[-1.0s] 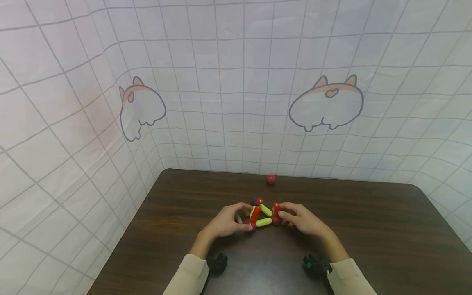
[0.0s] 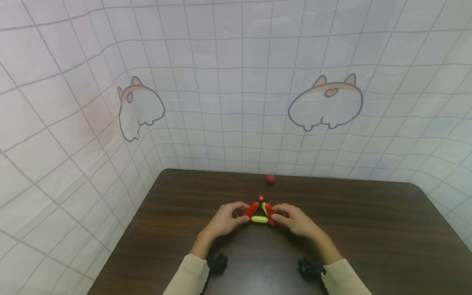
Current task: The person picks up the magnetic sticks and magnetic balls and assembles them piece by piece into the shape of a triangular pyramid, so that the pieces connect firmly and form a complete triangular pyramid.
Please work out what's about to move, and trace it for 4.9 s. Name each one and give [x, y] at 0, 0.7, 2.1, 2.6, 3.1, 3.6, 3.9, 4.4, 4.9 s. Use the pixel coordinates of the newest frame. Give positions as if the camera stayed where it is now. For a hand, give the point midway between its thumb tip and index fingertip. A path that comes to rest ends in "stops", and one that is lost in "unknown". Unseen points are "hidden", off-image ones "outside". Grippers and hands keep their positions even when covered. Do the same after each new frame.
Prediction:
red magnetic ball: [271, 179] [271, 179] [271, 179] [271, 179] [271, 179] [271, 179] [271, 179] [272, 184] [278, 191]
right hand: [269, 211] [267, 212] [274, 210] [280, 197] [273, 181] [267, 178] [265, 177] [268, 185] [273, 191]

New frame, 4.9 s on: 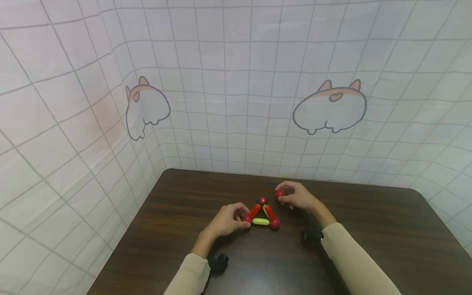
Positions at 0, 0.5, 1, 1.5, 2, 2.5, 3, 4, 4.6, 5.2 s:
red magnetic ball: [280, 193] [282, 196] [281, 195] [275, 196] [267, 200] stops
right hand: [275, 193] [277, 196] [275, 195] [270, 195] [264, 198] [262, 199] [261, 199] [269, 199] [279, 217] [278, 216]

